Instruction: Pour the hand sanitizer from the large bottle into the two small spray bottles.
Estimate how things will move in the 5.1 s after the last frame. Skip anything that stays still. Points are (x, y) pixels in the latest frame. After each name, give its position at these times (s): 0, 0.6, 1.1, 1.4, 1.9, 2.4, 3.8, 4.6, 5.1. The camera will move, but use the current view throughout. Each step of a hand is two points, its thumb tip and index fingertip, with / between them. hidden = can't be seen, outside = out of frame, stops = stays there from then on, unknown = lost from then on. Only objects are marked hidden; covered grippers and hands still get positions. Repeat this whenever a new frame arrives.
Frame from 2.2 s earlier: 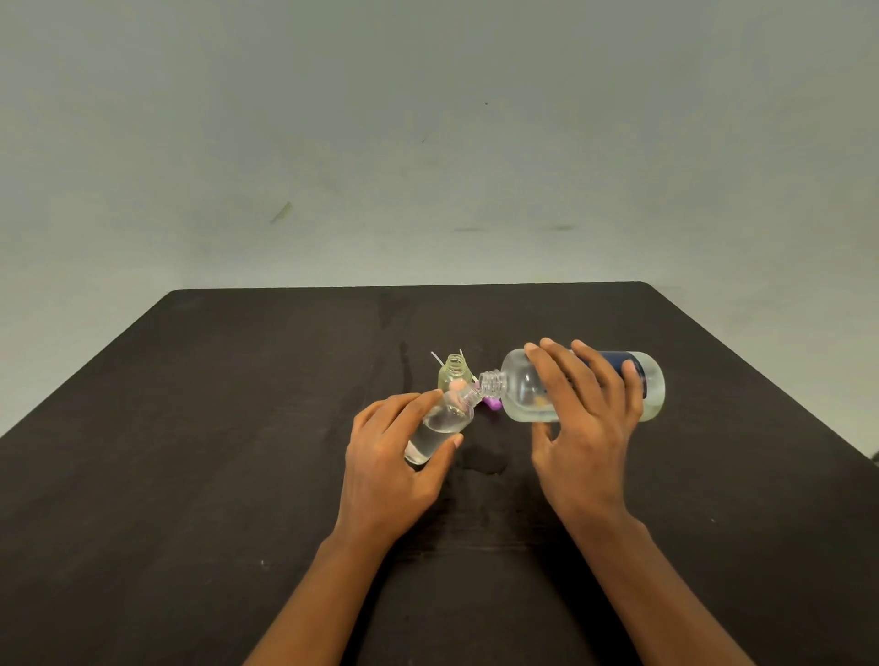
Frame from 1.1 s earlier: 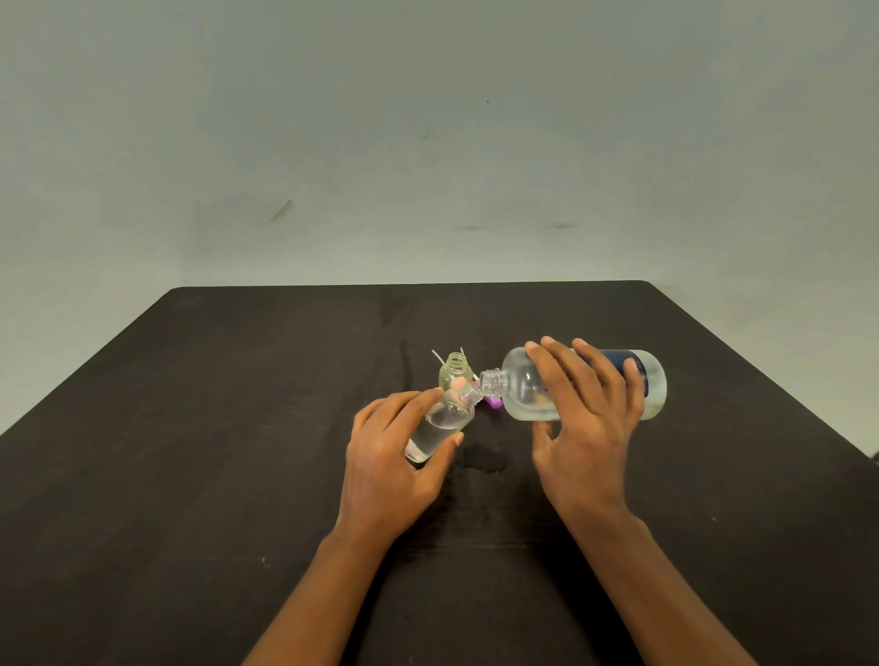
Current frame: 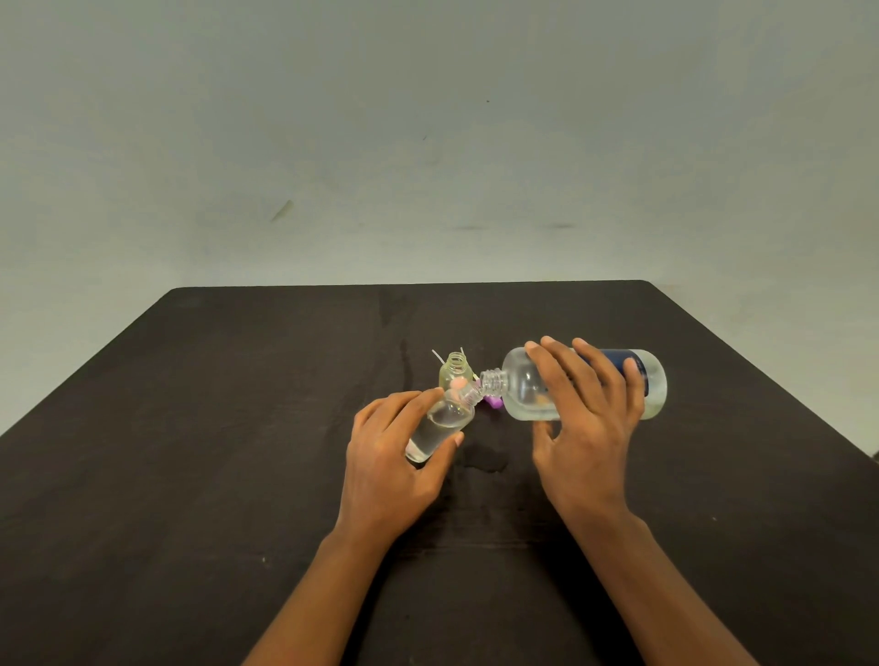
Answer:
large clear sanitizer bottle with blue label: (577, 383) (576, 384) (577, 384) (577, 383) (577, 383) (577, 384) (572, 383) (569, 382) (555, 387)
right hand: (552, 410)/(540, 341) (552, 408)/(539, 341) (554, 408)/(539, 340) (556, 410)/(540, 340) (554, 409)/(540, 341) (553, 409)/(539, 341) (547, 409)/(534, 342) (546, 406)/(533, 341) (526, 416)/(530, 347)

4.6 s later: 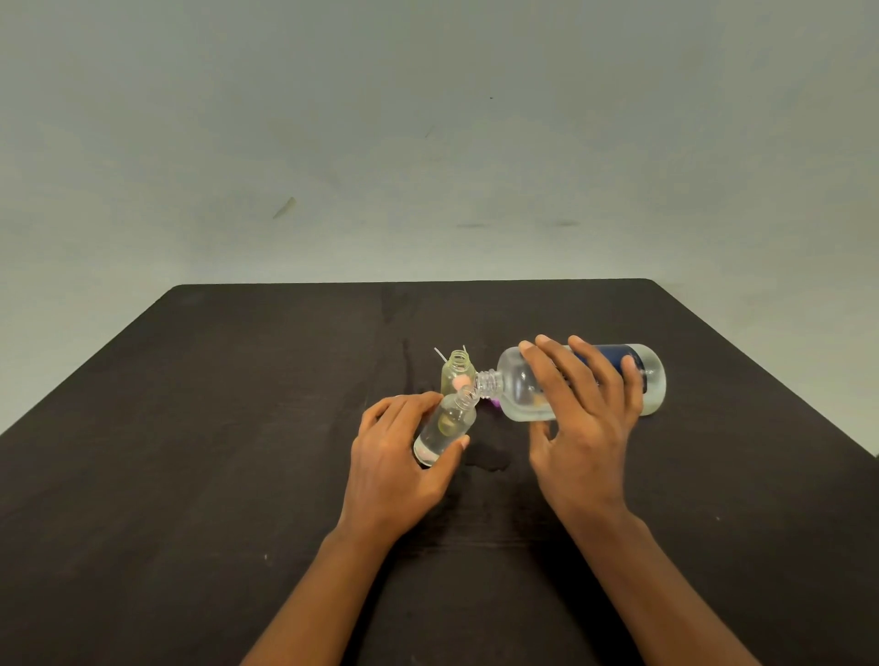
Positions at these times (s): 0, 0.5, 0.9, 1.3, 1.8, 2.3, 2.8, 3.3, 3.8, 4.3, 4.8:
large clear sanitizer bottle with blue label: (573, 380) (558, 386) (547, 385) (549, 384) (549, 383) (555, 378) (552, 380) (568, 381) (575, 379) (579, 378) (584, 377)
small clear spray bottle: (445, 427) (446, 423) (389, 395) (341, 396) (347, 403) stops
small yellow-tinted spray bottle: (457, 384) (457, 384) (457, 384) (457, 384) (457, 384) (457, 384) (453, 403) (461, 418) stops
left hand: (465, 438)/(445, 402) (466, 436)/(444, 392) (409, 400)/(378, 375) (362, 393)/(327, 386) (373, 389)/(294, 367) (499, 392)/(438, 339) (477, 411)/(443, 364) (491, 430)/(460, 388) stops
right hand: (549, 404)/(536, 339) (529, 414)/(533, 345) (509, 405)/(553, 344) (508, 406)/(556, 343) (508, 406)/(560, 341) (516, 398)/(565, 335) (521, 400)/(563, 336) (536, 409)/(547, 337) (543, 411)/(547, 335) (547, 409)/(548, 334) (556, 405)/(546, 333)

